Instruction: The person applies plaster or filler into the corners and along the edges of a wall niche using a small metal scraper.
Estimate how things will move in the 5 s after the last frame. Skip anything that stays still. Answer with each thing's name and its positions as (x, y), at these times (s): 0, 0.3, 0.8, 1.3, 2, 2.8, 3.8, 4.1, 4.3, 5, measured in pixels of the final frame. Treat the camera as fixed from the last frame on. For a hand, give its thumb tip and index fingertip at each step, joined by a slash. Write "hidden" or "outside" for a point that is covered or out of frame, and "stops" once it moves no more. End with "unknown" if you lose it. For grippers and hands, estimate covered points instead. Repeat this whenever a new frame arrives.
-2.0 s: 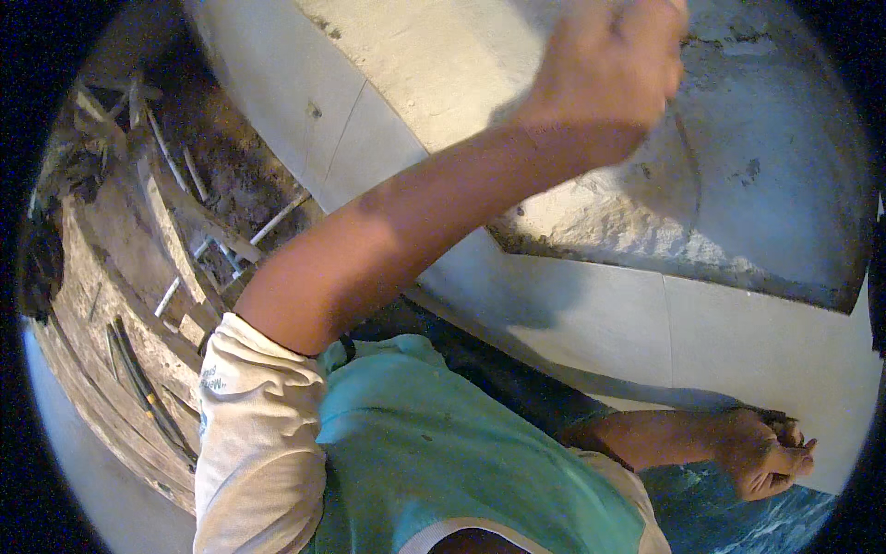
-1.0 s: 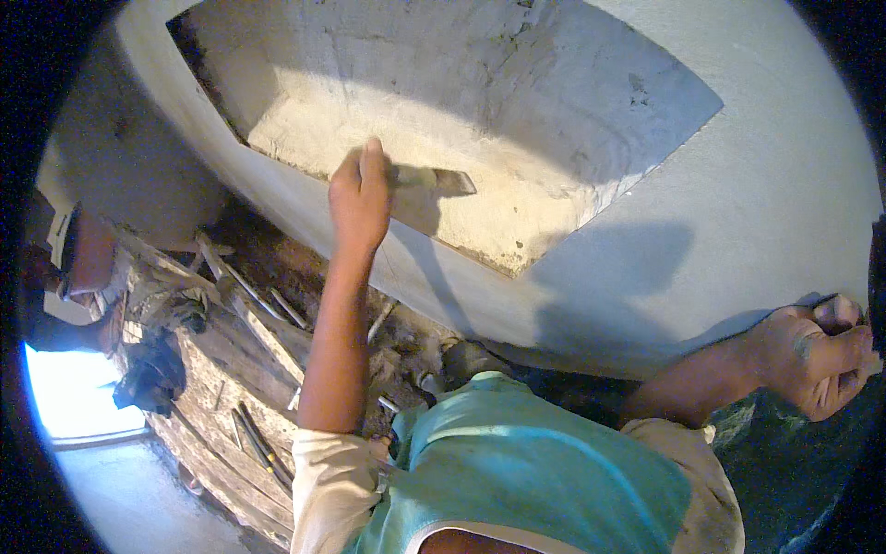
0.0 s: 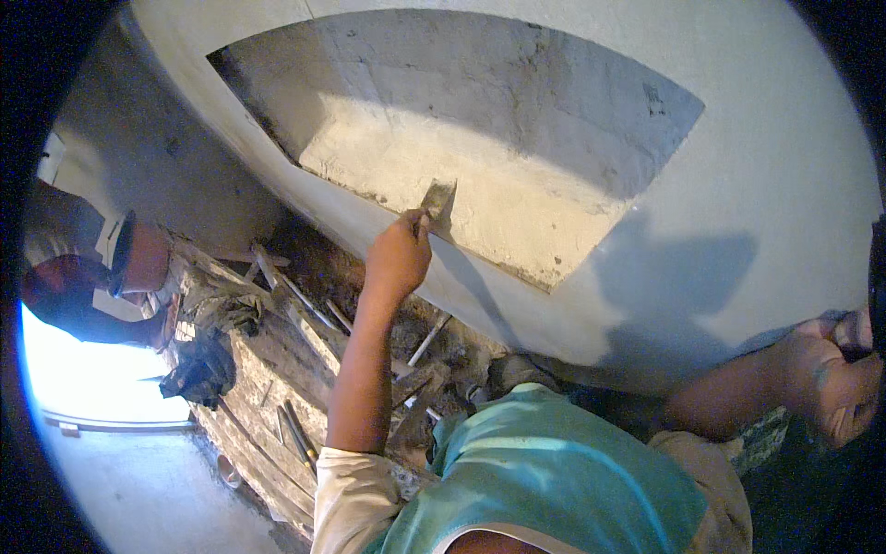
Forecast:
small metal scraper: (431, 206) (416, 189) (406, 228) (419, 229) (426, 194) (380, 159) (343, 133) (327, 136) (355, 138) (359, 134)
left hand: (424, 211)/(421, 212) (413, 193)/(412, 192) (411, 245)/(421, 237) (234, 353)/(227, 340) (238, 461)/(255, 472) stops

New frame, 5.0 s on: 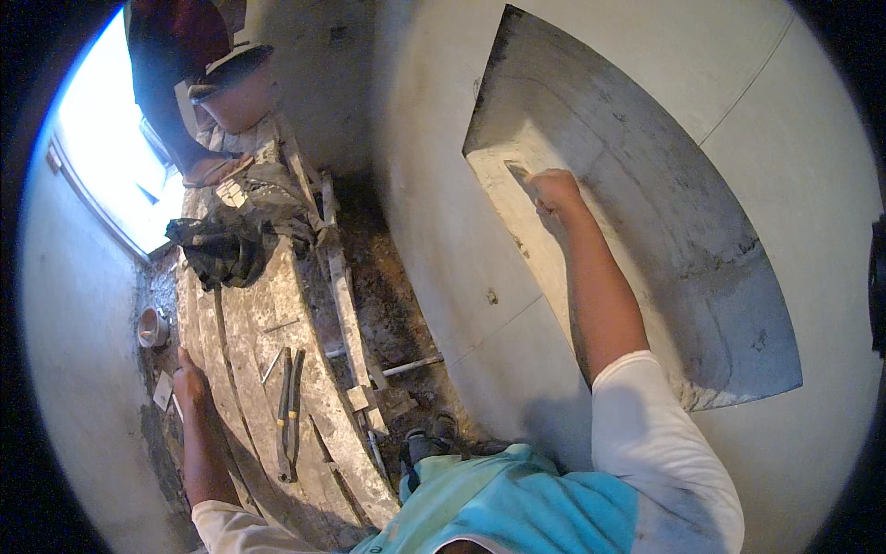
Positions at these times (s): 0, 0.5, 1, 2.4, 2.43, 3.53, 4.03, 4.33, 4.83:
small metal scraper: (526, 177) (523, 174) (508, 147) (494, 164) (495, 168) (492, 168) (503, 151) (495, 157) (517, 163)
right hand: (528, 178)/(534, 183) (523, 175)/(529, 180) (513, 145)/(530, 141) (498, 180)/(508, 169) (499, 181)/(509, 171) (500, 181)/(507, 171) (511, 161)/(518, 150) (503, 165)/(512, 157) (517, 160)/(529, 157)

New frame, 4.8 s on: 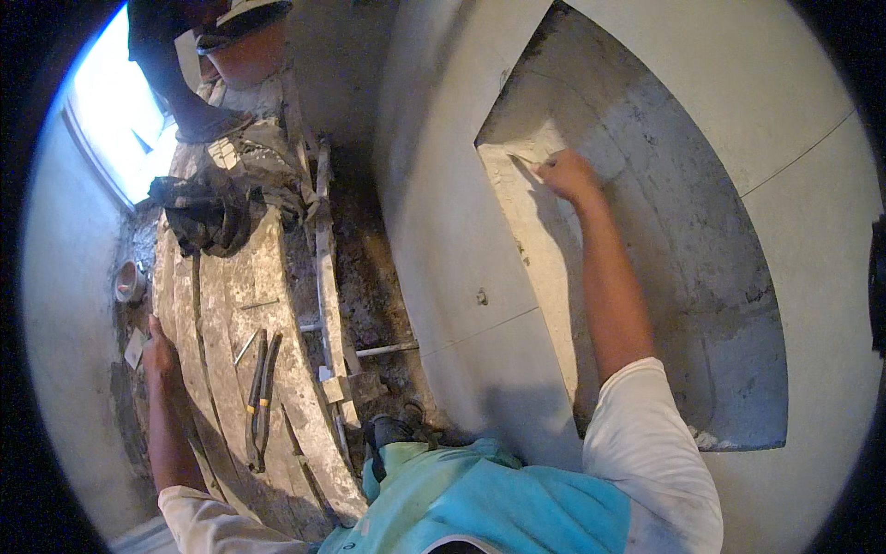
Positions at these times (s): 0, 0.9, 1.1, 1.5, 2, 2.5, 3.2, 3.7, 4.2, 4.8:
small metal scraper: (534, 165) (539, 165) (556, 193) (568, 220) (560, 203) (586, 273) (521, 335) (562, 329) (600, 372) (533, 221)
left hand: (151, 316)/(162, 342) (151, 320)/(158, 339) (156, 314)/(161, 336) (158, 316)/(164, 342) (154, 315)/(166, 344) (157, 307)/(165, 333) (385, 323)/(381, 320) (552, 358)/(535, 360) (582, 375)/(575, 356) (522, 234)/(509, 219)
right hand: (535, 162)/(548, 161) (545, 170)/(554, 164) (560, 199)/(571, 196) (570, 222)/(584, 230) (560, 208)/(575, 211) (582, 273)/(605, 285) (537, 350)/(543, 335) (697, 491)/(708, 452) unknown

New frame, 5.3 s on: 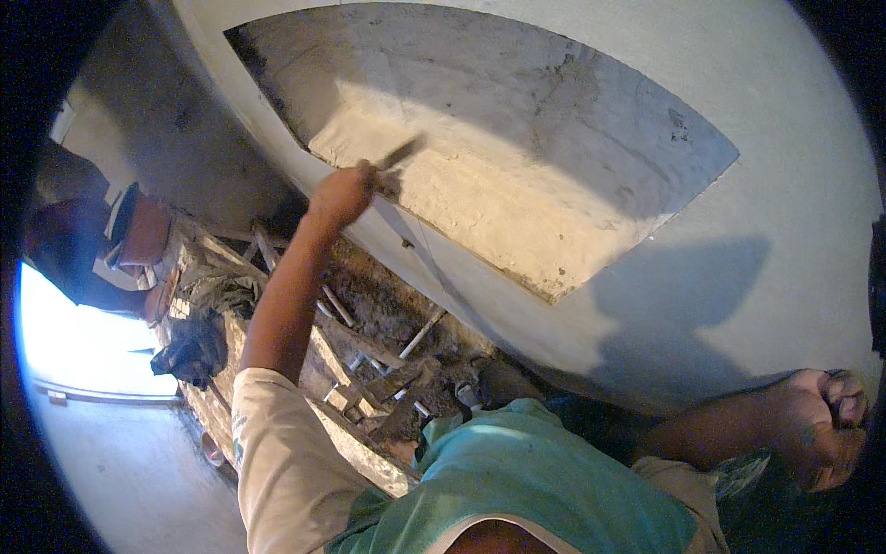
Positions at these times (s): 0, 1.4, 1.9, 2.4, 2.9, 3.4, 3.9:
small metal scraper: (385, 163) (378, 164) (451, 186) (464, 192) (358, 161) (411, 168) (473, 198)
left hand: (377, 178)/(366, 176) (377, 179)/(363, 180) (431, 201)/(423, 193) (434, 199)/(419, 193) (360, 173)/(346, 174) (394, 183)/(386, 180) (439, 203)/(432, 193)

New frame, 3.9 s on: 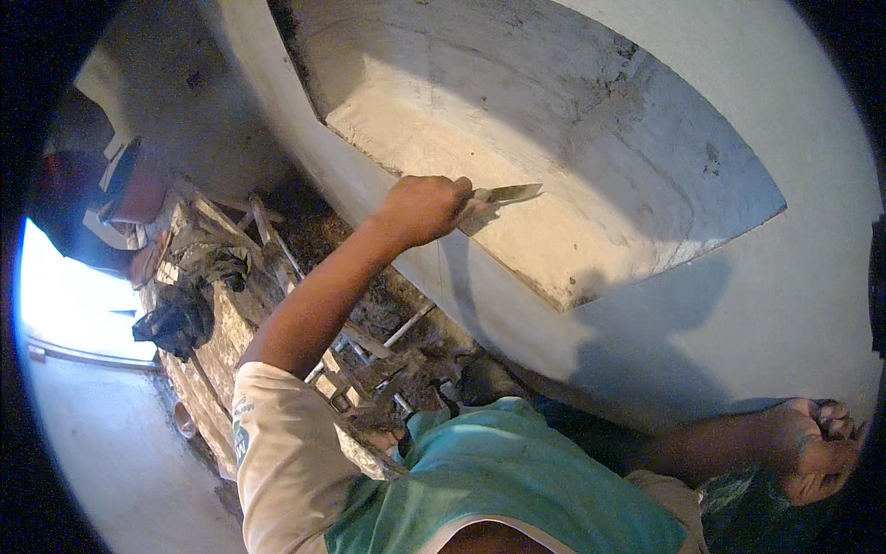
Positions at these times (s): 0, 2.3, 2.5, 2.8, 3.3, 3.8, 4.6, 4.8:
small metal scraper: (489, 197) (420, 156) (427, 162) (438, 164) (501, 203) (546, 231) (532, 225) (553, 230)
left hand: (454, 197)/(447, 186) (422, 161)/(392, 184) (426, 164)/(401, 188) (435, 168)/(412, 196) (489, 209)/(463, 206) (517, 236)/(513, 227) (522, 241)/(513, 238) (531, 252)/(525, 253)

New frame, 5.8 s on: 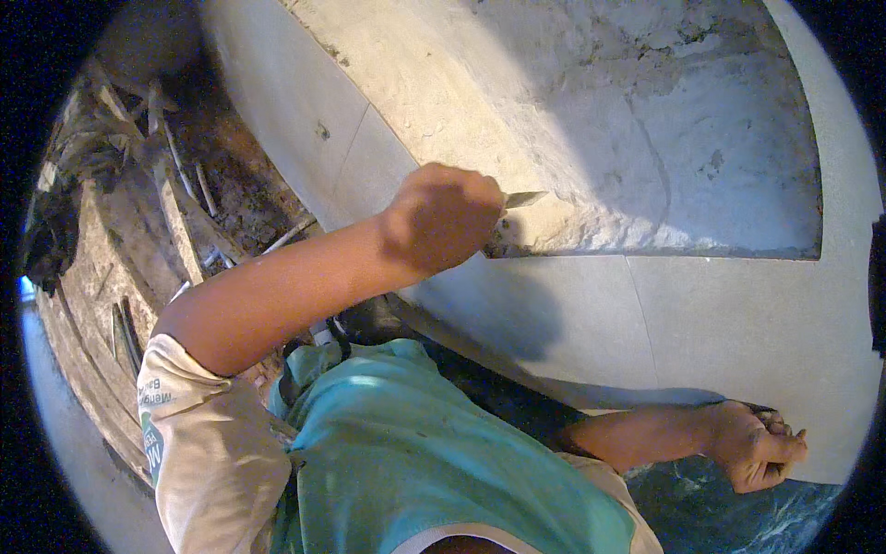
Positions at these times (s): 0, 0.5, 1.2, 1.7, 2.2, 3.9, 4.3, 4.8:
small metal scraper: (509, 201) (434, 77) (464, 104) (416, 71) (501, 163) (508, 178) (391, 44) (504, 163)
left hand: (477, 200)/(465, 193) (404, 92)/(390, 85) (421, 112)/(415, 95) (383, 76)/(370, 67) (460, 154)/(451, 137) (473, 173)/(465, 161) (367, 68)/(359, 60) (472, 165)/(466, 162)

